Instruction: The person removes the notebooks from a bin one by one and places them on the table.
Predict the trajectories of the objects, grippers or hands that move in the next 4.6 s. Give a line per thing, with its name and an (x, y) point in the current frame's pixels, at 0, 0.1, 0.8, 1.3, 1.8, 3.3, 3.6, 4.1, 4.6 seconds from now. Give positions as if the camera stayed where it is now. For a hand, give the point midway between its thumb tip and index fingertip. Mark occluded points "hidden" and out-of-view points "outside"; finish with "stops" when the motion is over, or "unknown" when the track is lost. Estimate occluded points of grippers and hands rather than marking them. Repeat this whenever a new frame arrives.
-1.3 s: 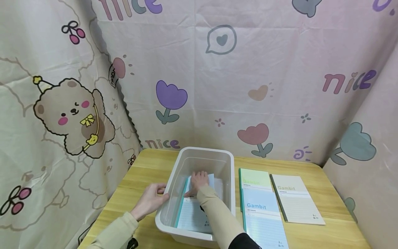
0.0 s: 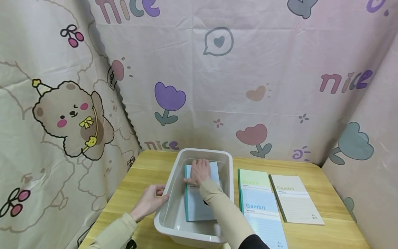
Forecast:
light blue notebook with teal spine: (203, 191) (202, 189) (201, 183) (200, 177) (208, 166) (304, 194) (310, 207) (311, 216) (304, 221)
right hand: (186, 176) (185, 174) (181, 167) (180, 159) (189, 145) (284, 172) (289, 186) (288, 192) (287, 188)

